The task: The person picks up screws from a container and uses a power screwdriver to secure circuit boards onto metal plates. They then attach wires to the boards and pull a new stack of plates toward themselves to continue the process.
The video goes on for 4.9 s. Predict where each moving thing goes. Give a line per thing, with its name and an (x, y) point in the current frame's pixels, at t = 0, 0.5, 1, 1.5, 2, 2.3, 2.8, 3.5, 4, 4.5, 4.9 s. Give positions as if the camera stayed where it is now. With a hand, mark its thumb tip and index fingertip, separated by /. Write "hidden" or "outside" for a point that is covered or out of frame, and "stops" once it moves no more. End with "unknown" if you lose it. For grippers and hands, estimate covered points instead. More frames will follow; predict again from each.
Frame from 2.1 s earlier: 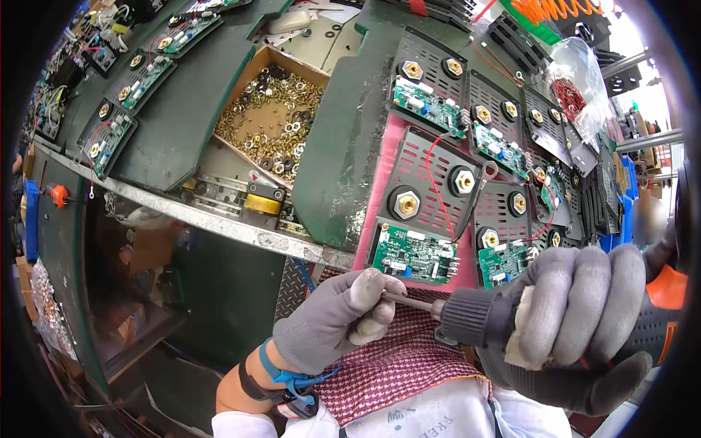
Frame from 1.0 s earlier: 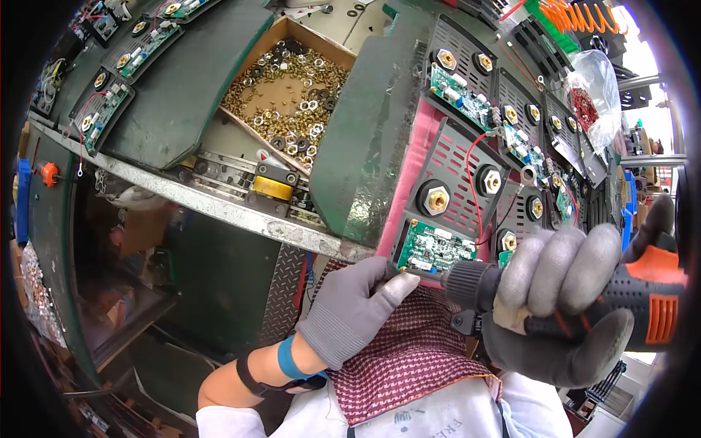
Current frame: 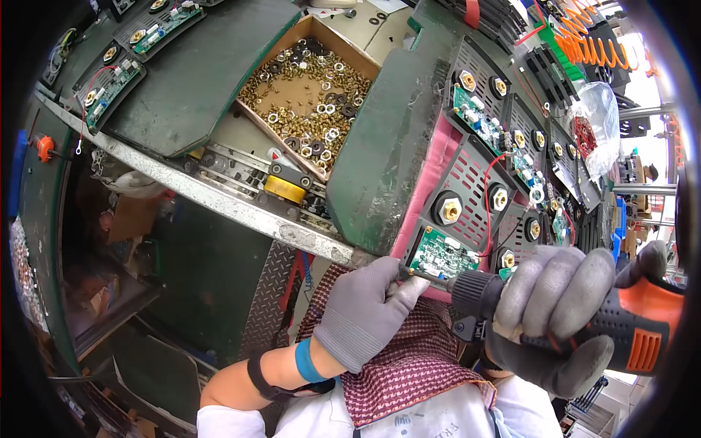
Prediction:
orange and black power screwdriver: (564, 312) (614, 344) (627, 341) (631, 331) (622, 337) (615, 338) (622, 317) (620, 281) (615, 278) (619, 275) (631, 308)
green circuit board with red and black wires: (507, 274) (507, 274) (507, 274) (507, 274) (507, 274) (507, 274) (509, 284) (518, 299) (514, 301) stops
slotted black metal plate with brass terminals: (519, 237) (519, 237) (519, 237) (519, 237) (519, 237) (519, 237) (519, 237) (526, 251) stops
left hand: (425, 284)/(402, 285) (402, 329)/(400, 317) (559, 304)/(544, 307) (571, 284)/(548, 306) (563, 288)/(552, 305) (565, 280)/(545, 305) (521, 310)/(528, 260) (522, 320)/(533, 280) (513, 321)/(522, 285) (514, 320)/(522, 285) (504, 321)/(516, 280)
right hand: (595, 381)/(661, 231) (641, 356)/(627, 344) (649, 342)/(637, 344) (644, 336)/(638, 343) (636, 350)/(631, 351) (623, 359)/(625, 355) (638, 334)/(655, 307) (639, 286)/(628, 281) (635, 276)/(624, 271) (637, 279)/(618, 270) (651, 307)/(644, 295)

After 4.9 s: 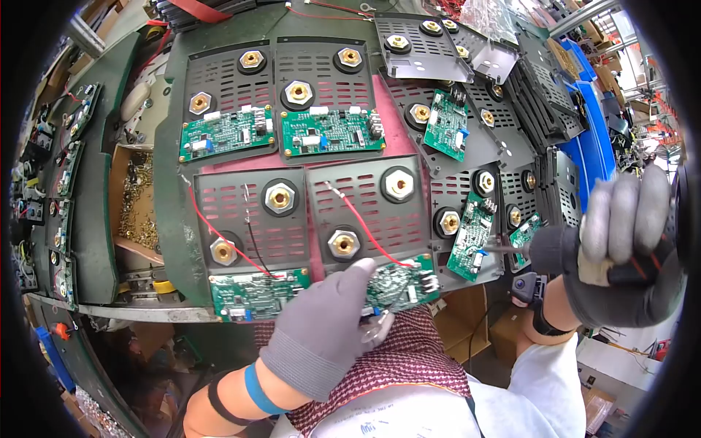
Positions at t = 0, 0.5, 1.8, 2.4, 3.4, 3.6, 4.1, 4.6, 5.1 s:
orange and black power screwdriver: (619, 252) (557, 358) outside (510, 381) (538, 319) (527, 319) (515, 325) (479, 370) (460, 403)
green circuit board with red and black wires: (392, 287) (353, 292) (339, 306) (339, 306) (351, 285) (350, 284) (349, 286) (347, 288) (344, 292)
slotted black metal plate with brass terminals: (370, 224) (344, 231) (328, 252) (328, 252) (344, 229) (345, 228) (343, 230) stops
left hand: (383, 319)/(368, 267) (338, 325)/(337, 275) (302, 340)/(341, 355) (311, 333)/(347, 348) (313, 322)/(301, 265) (313, 324)/(304, 269) (315, 322)/(306, 265) (309, 316)/(295, 271) (312, 313)/(295, 269)
right hand: (675, 239)/(648, 203) (578, 406)/(655, 229) unknown

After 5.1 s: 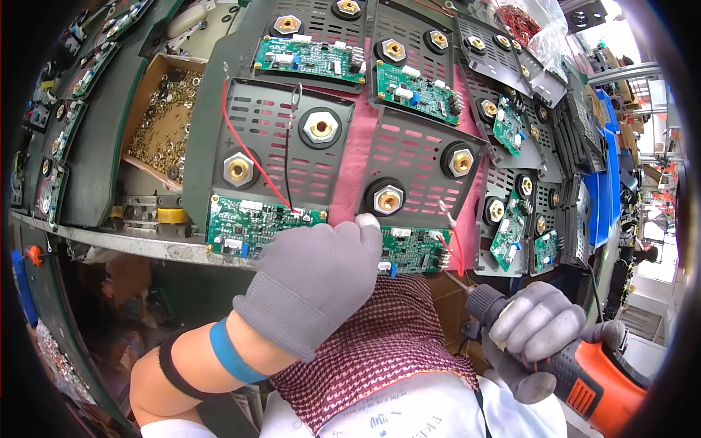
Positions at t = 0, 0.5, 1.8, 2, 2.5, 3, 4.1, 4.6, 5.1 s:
orange and black power screwdriver: (548, 353) (524, 352) (581, 346) (576, 348) (557, 229) (497, 183) (520, 367) (538, 362) (541, 361)
green circuit board with red and black wires: (405, 251) (403, 244) (404, 245) (404, 245) (404, 245) (395, 240) (407, 251) stops
slotted black metal plate with brass terminals: (419, 192) (419, 189) (410, 183) (410, 183) (410, 183) (406, 177) (415, 191) stops
left hand: (358, 272)/(359, 216) (347, 251)/(358, 215) (338, 262)/(374, 296) (349, 263)/(378, 303) (358, 281)/(367, 296) (371, 259)/(365, 281) (322, 309)/(354, 289) (339, 285)/(362, 323) (347, 279)/(377, 314)
right hand: (534, 387)/(635, 306) (504, 397)/(608, 323) unknown

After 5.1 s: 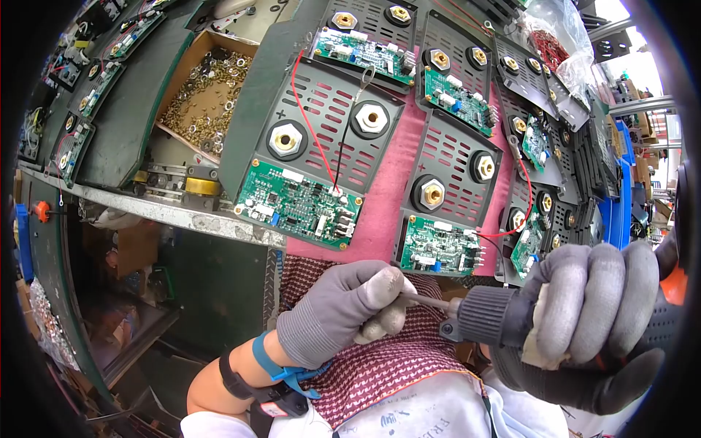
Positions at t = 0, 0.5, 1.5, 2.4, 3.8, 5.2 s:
orange and black power screwdriver: (580, 323) (567, 285) (547, 273) (640, 320) (655, 278) (644, 250)
green circuit board without wires: (527, 243) (527, 243) (527, 243) (527, 243) (527, 243) (541, 267)
left hand: (390, 261)/(409, 302) (426, 284)/(417, 273) (421, 266)/(417, 268) (541, 282)/(528, 290) (566, 227)/(553, 292) (529, 284)/(548, 247)
right hand: (646, 361)/(615, 337) (632, 307)/(588, 275) (647, 287)/(587, 263) unknown

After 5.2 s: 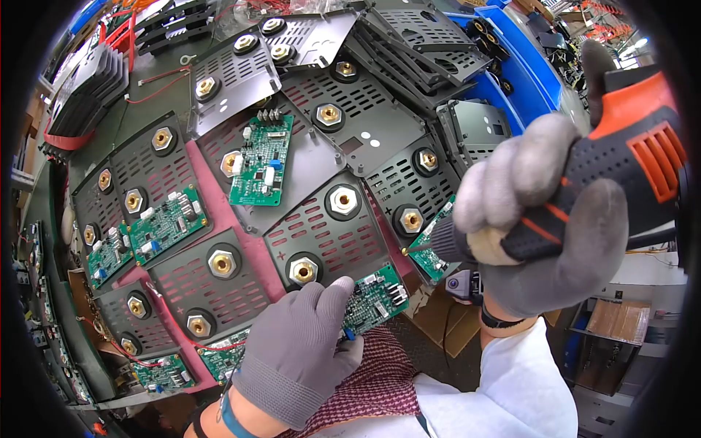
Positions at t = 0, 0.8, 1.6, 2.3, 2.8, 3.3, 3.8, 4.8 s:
orange and black power screwdriver: (553, 203) (488, 231) (501, 287) (514, 407) outside outside (537, 381) (490, 429)
green circuit board without wires: (367, 303) (366, 294) (362, 297) (346, 309) stops
slotted black metal plate with brass terminals: (331, 241) (327, 242) (329, 246) (320, 255) stops
left hand: (353, 340)/(348, 285) (350, 335)/(343, 281) (348, 329)/(344, 283) (256, 348)/(286, 320) (271, 364)/(287, 350) (266, 362)/(297, 345) (252, 345)/(316, 365) (301, 370)/(348, 381)
right hand: (630, 225)/(552, 182) (581, 245)/(525, 205) (547, 321)/(534, 264) outside/(572, 428) unknown

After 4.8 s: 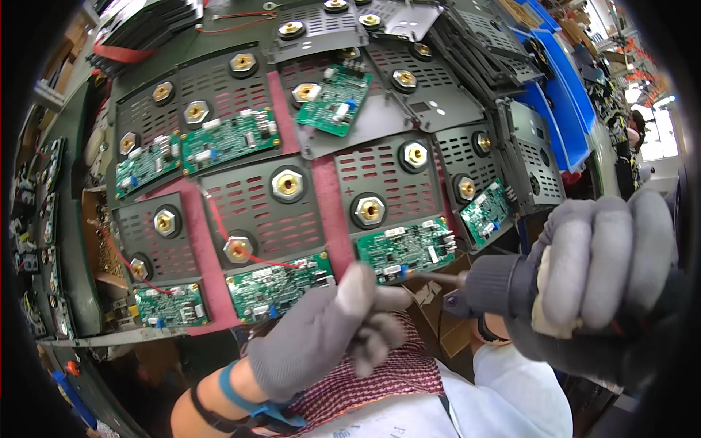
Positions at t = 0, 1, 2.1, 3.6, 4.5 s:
orange and black power screwdriver: (592, 290) (566, 256) (554, 256) (587, 305) (496, 242)
green circuit board without wires: (405, 251) (413, 244) (414, 235) (402, 243) (402, 243)
left hand: (384, 283)/(407, 318) (370, 292)/(368, 234) (372, 281)/(370, 227) (320, 251)/(367, 280) (383, 278)/(396, 290)

